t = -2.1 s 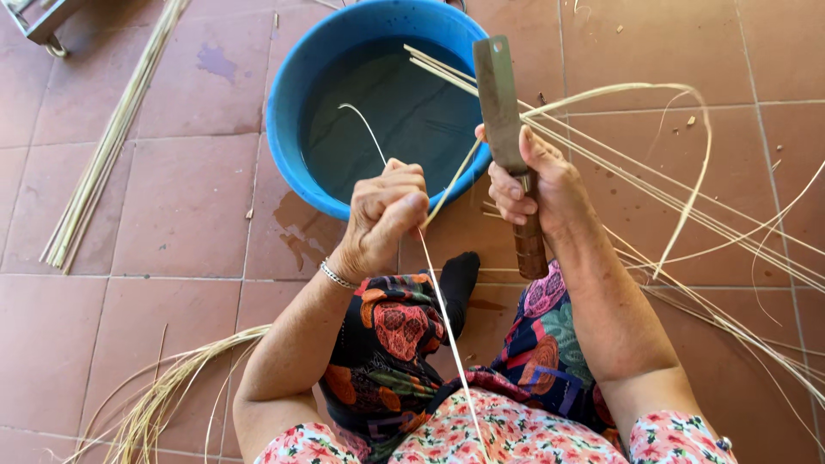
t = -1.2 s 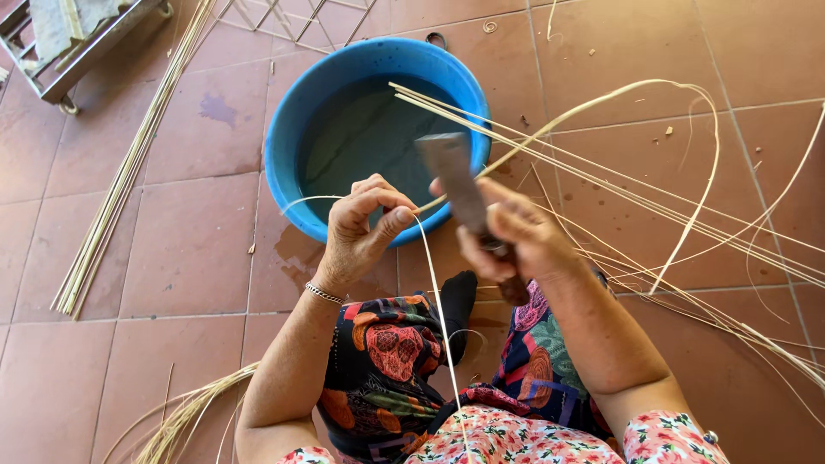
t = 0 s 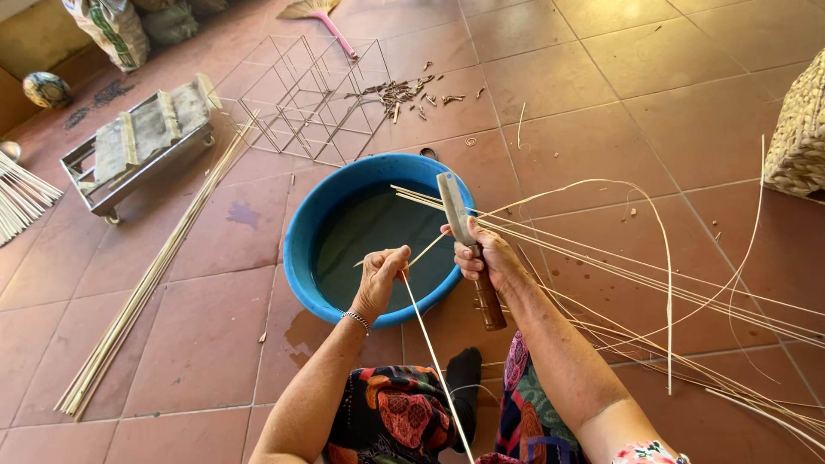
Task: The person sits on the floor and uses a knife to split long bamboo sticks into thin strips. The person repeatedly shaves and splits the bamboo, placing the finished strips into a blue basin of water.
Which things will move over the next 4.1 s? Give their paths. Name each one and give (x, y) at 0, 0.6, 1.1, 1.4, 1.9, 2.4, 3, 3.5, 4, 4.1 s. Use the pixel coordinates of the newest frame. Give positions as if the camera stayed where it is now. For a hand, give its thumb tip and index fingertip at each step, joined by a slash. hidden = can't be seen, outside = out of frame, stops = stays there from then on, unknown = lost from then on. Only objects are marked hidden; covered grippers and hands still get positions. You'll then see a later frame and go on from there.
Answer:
wooden-handled knife: (469, 249) (443, 265) (446, 266) (426, 305) (420, 309) (418, 319) (426, 325) (441, 311) (471, 228) (499, 213)
long thin bamboo strip: (522, 201) (517, 189) (516, 194) (540, 197) (521, 192) (508, 162) (513, 138) (369, 169) (493, 199) (517, 194)
left hand: (404, 251)/(406, 275) (415, 255)/(418, 256) (428, 257)/(403, 226) (431, 263)/(434, 234) (430, 246)/(437, 252) (411, 231)/(415, 253) (394, 226)/(402, 249) (347, 204)/(356, 209) (359, 267)/(366, 257) (340, 265)/(350, 261)
right hand: (475, 214)/(445, 230) (449, 238)/(425, 252) (444, 242)/(428, 256) (413, 278)/(416, 297) (410, 292)/(415, 309) (403, 291)/(401, 311) (409, 298)/(395, 308) (424, 301)/(417, 290) (490, 209)/(446, 210) (519, 192)/(473, 189)

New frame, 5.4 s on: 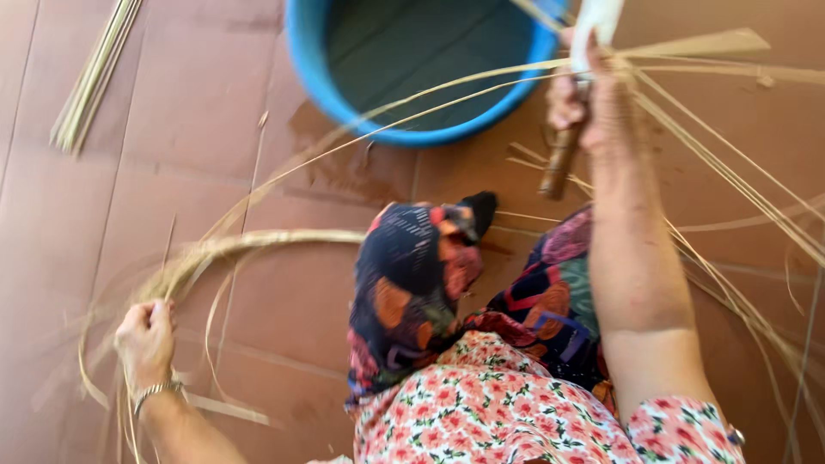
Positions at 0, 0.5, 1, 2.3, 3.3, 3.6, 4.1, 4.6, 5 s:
wooden-handled knife: (583, 77) (566, 119) (604, 164) outside (718, 130) (739, 93) (721, 92) (650, 112) (674, 92)
long thin bamboo strip: (374, 116) (303, 237) (261, 256) hidden hidden hidden hidden hidden hidden
long thin bamboo strip: hidden hidden hidden (674, 210) (754, 30) (721, 49) (745, 54) (716, 57) (682, 75)
left hand: (160, 304)/(166, 306) (183, 445)/(184, 442) (315, 261)/(291, 234) (546, 231)/(560, 225) (534, 79)/(533, 83) (462, 116)/(467, 119) (438, 136)/(447, 118) (619, 103)/(627, 92) (597, 113)/(609, 108)
right hand: (599, 34)/(565, 36) (537, 63)/(526, 67) (546, 63)/(546, 76) outside (736, 91)/(717, 103) (764, 60)/(754, 54) (724, 69)/(735, 52) (646, 103)/(650, 83) (673, 88)/(678, 76)

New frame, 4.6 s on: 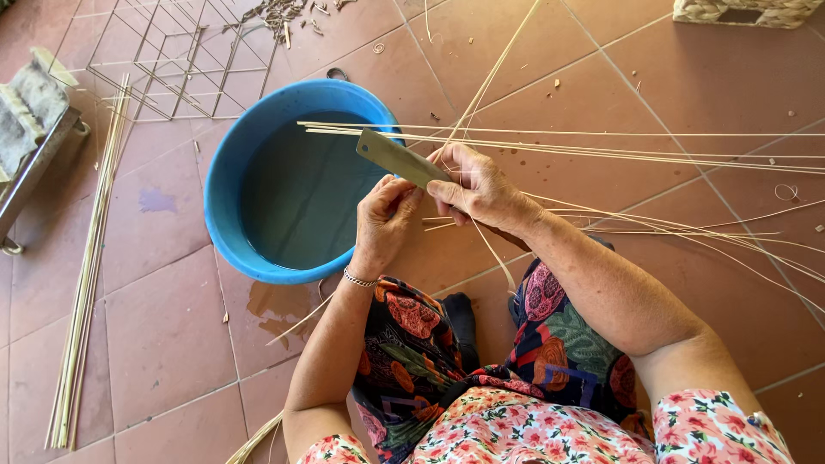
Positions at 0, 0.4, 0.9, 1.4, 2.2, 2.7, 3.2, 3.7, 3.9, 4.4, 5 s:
wooden-handled knife: (442, 187) (446, 168) (469, 137) (426, 168) (470, 129) (427, 171) (470, 139) (457, 152) (421, 180) (433, 171) (427, 192)
long thin bamboo strip: (454, 137) (443, 157) (431, 162) (402, 193) (397, 188) (393, 197) (386, 202) (375, 217) (364, 232) (352, 236) (339, 255)
left hand: (421, 191)/(421, 182) (410, 206)/(416, 199) (378, 223)/(382, 216) (386, 210)/(390, 201) (362, 224)/(363, 222) (394, 206)/(396, 201) (375, 218)/(378, 215) (382, 216)/(384, 201) (400, 196)/(400, 192) (387, 212)/(383, 215) (388, 208)/(388, 212)
right hand: (433, 184)/(429, 170) (442, 167)/(442, 158) (462, 134)/(466, 128) (421, 171)/(428, 162) (462, 127)/(469, 123) (426, 172)/(429, 164) (466, 139)/(476, 128) (450, 154)/(459, 145) (421, 183)/(426, 173) (433, 176)/(438, 161) (426, 193)/(424, 175)

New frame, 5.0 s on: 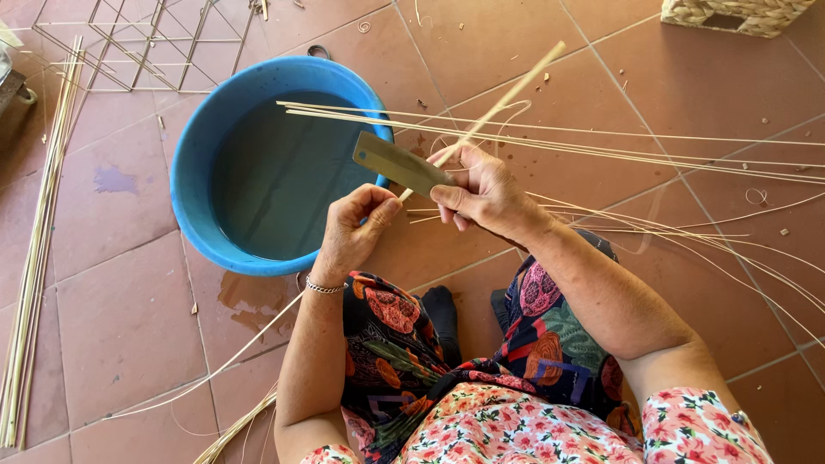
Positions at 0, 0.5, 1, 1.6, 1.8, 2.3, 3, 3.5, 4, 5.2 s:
wooden-handled knife: (440, 186) (434, 189) (488, 137) (471, 182) (451, 194) (443, 180) (517, 151) (483, 193) (456, 220) (454, 226)
long thin bamboo strip: (342, 251) (328, 276) (318, 283) (318, 286) (320, 280) (316, 282) (278, 257) (248, 288) (232, 312) (244, 269)
left hand: (394, 201)/(393, 205) (411, 201)/(407, 201) (408, 211)/(407, 210) (395, 187)/(393, 188) (396, 186)/(397, 187) (394, 185)/(393, 188) (369, 189)/(367, 184) (360, 197)/(360, 195) (405, 194)/(406, 193) (412, 204)/(413, 205)
right hand: (439, 187)/(436, 167) (430, 195)/(431, 179) (480, 135)/(482, 132) (474, 175)/(454, 118) (443, 188)/(427, 157) (442, 186)/(431, 154) (526, 131)/(497, 81) (488, 177)/(449, 137) (469, 206)/(422, 168) (463, 195)/(419, 199)

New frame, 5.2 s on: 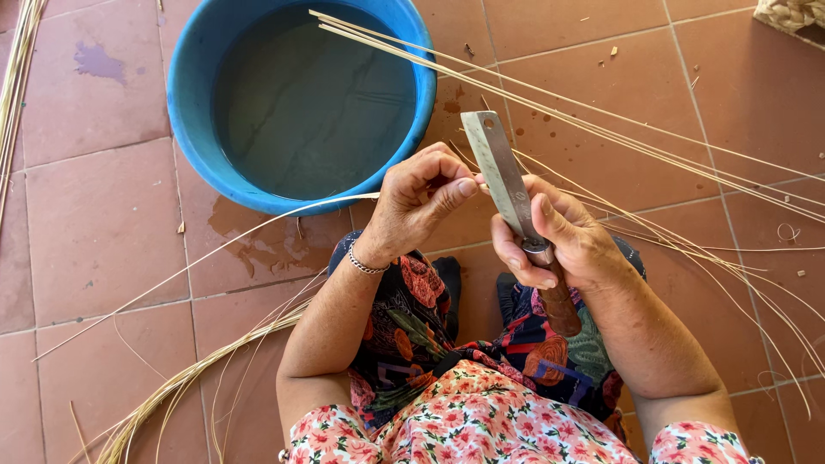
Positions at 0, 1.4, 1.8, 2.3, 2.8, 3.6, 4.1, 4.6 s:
wooden-handled knife: (521, 226) (511, 223) (523, 220) (513, 217) (522, 212) (510, 218) (503, 211) (492, 204)
long thin bamboo strip: (258, 227) (257, 239) (260, 236) (258, 245) (259, 263) (252, 266) stops
left hand: (471, 186)/(469, 185) (475, 191)/(467, 191) (471, 187)/(461, 190) (473, 188)/(460, 192) (465, 188)/(463, 189) (464, 189)/(457, 193) (466, 190)/(462, 190) (474, 193)/(442, 200)
right hand: (546, 194)/(481, 181) (531, 194)/(494, 193) (546, 184)/(475, 179) (534, 181)/(479, 175) (549, 174)/(480, 172) (530, 178)/(472, 184) (522, 178)/(479, 176) (506, 172)/(489, 186)

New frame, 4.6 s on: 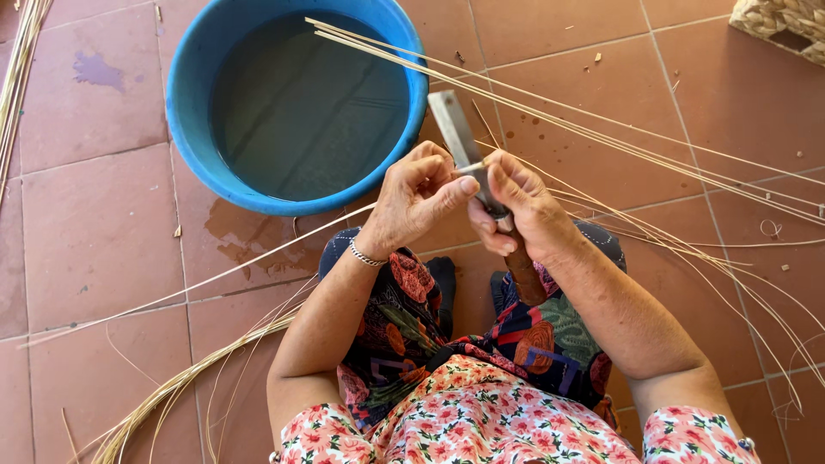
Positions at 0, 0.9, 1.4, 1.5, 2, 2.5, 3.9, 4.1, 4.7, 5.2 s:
wooden-handled knife: (487, 196) (497, 201) (526, 179) (534, 177) (499, 202) (519, 201) (559, 272) (559, 261) (578, 207) (583, 184)
long thin bamboo strip: (258, 258) (275, 269) (292, 270) (294, 268) (303, 258) (326, 236) (402, 242) (408, 240) (396, 238) (396, 229)
left hand: (469, 185)/(439, 194) (435, 185)/(434, 195) (411, 195)/(405, 204) (404, 198)/(396, 205) (415, 198)/(406, 202) (453, 195)/(458, 180) (484, 279)/(475, 254) (479, 272)/(466, 257) (461, 256)/(454, 245) (448, 237)/(446, 230)
right hand: (500, 165)/(484, 179) (512, 166)/(485, 180) (549, 145)/(510, 148) (557, 142)/(517, 147) (514, 167)/(473, 166) (544, 175)/(497, 176) (594, 258)/(527, 258) (593, 240)/(516, 243) (614, 189)/(538, 184) (621, 150)/(552, 143)

